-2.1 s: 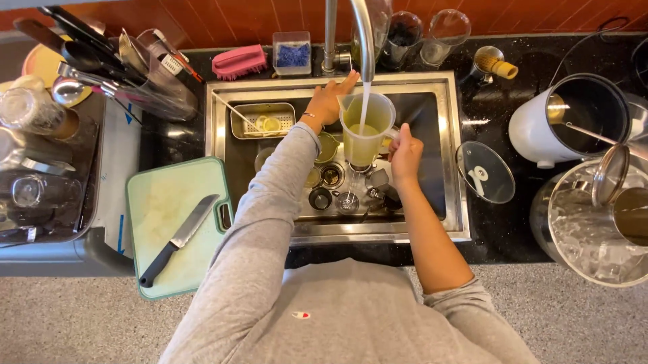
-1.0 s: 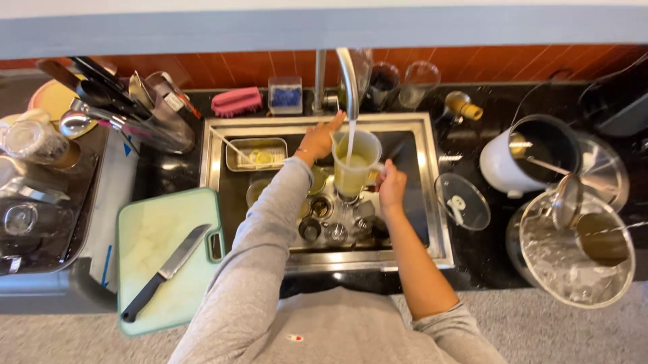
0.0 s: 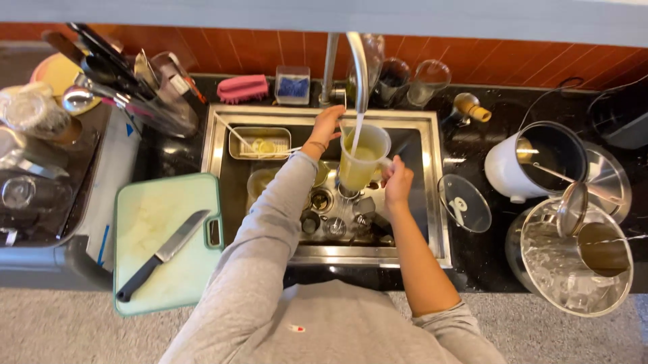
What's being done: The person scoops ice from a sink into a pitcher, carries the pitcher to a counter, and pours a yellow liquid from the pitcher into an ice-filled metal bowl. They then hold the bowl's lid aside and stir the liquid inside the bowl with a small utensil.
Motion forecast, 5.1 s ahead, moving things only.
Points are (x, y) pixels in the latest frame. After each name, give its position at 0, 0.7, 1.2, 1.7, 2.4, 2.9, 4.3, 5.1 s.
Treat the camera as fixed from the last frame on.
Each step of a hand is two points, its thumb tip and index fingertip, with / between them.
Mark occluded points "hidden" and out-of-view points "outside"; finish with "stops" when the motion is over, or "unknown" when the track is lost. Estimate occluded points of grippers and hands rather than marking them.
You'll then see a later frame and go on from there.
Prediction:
translucent yellowish plastic pitcher: (362, 157) (368, 156) (368, 158) (367, 162) (442, 206) (541, 305) (592, 311) (582, 316)
left hand: (343, 108)/(344, 104) (342, 105)/(353, 107) (343, 105)/(356, 107) (334, 90)/(355, 93) (387, 145)/(396, 152) (458, 254)/(466, 242) (491, 237)/(472, 202) (492, 246)/(489, 228)
right hand: (398, 156)/(394, 177) (402, 157)/(398, 178) (402, 160)/(398, 181) (401, 162)/(397, 184) (462, 241)/(450, 250) (574, 337)/(552, 351) (620, 289)/(613, 309) (611, 283)/(601, 300)

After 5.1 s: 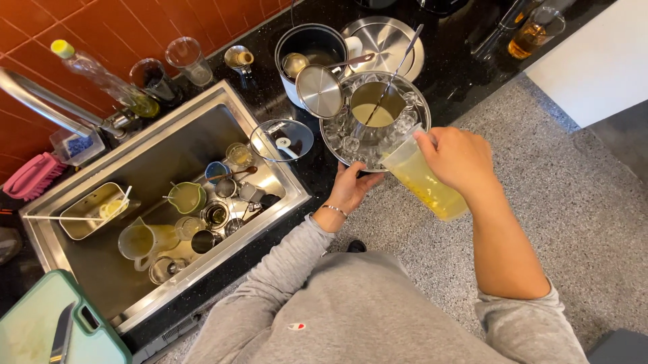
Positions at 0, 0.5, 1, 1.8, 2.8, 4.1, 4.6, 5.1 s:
translucent yellowish plastic pitcher: (423, 177) (421, 178) (423, 175) (351, 202) (230, 178) outside outside outside
left hand: (363, 166)/(358, 152) (364, 167)/(358, 155) (364, 164)/(362, 160) (292, 206)/(308, 188) (174, 243)/(176, 234) outside outside outside
right hand: (417, 136)/(430, 153) (407, 135)/(420, 150) (386, 138)/(405, 150) (406, 224)/(393, 225) (222, 210)/(231, 205) outside outside outside

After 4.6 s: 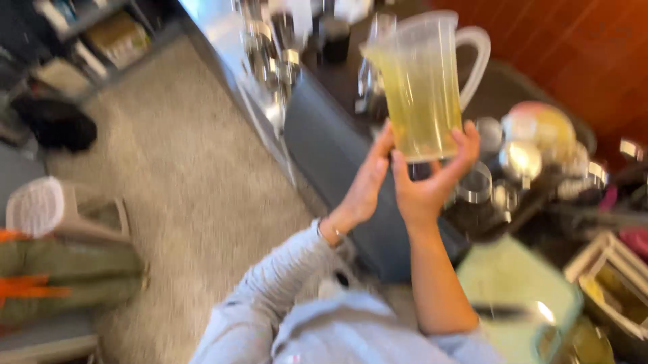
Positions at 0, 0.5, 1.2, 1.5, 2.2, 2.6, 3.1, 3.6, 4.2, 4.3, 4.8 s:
translucent yellowish plastic pitcher: (420, 89) (410, 0) outside outside hidden hidden hidden hidden hidden hidden hidden
left hand: (379, 158)/(387, 118) (354, 40)/(372, 35) (355, 35)/(369, 28) (347, 55)/(370, 54) outside outside outside outside outside outside outside
right hand: (389, 158)/(451, 131) (407, 43)/(444, 3) (405, 10)/outside (367, 76)/(380, 62) outside outside outside outside outside outside outside

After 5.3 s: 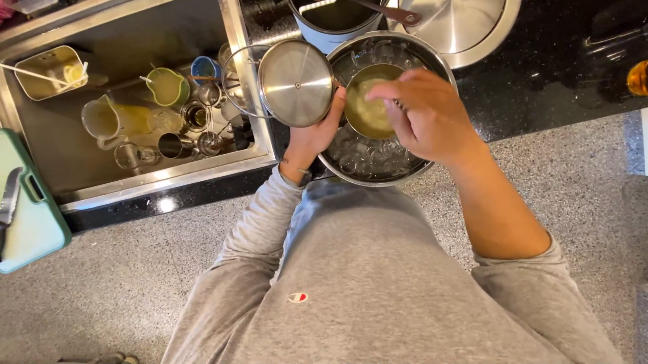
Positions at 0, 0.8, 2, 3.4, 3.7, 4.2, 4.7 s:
long metal bar spoon: (395, 103) (394, 98) (392, 101) (386, 104) (382, 107) stops
right hand: (381, 103)/(370, 98) (373, 105)/(366, 100) (375, 106)/(364, 101) (371, 107)/(363, 102) (371, 104)/(364, 100) (365, 109)/(359, 103) (362, 111)/(357, 109)

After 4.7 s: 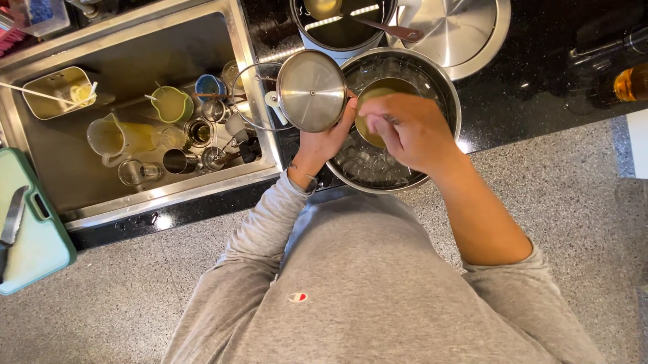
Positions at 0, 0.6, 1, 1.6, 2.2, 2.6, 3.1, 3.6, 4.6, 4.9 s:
long metal bar spoon: (387, 118) (382, 119) (384, 120) (390, 113) (390, 113) (383, 111) (392, 112) stops
right hand: (368, 121)/(364, 119) (374, 113)/(364, 106) (368, 118)/(357, 114) (374, 113)/(360, 112) (372, 113)/(359, 106) (375, 104)/(359, 99) (373, 110)/(357, 107) (379, 111)/(368, 108) stops

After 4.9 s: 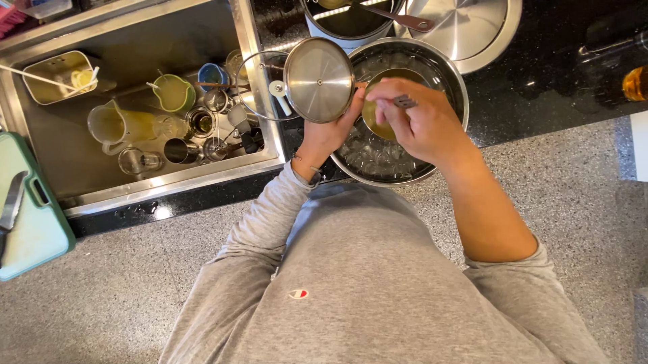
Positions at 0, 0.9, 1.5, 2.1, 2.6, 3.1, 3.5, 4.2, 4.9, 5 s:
long metal bar spoon: (399, 102) (391, 103) (391, 102) (385, 99) (391, 102) (392, 102) (389, 105) (384, 110) (396, 107) (384, 111)

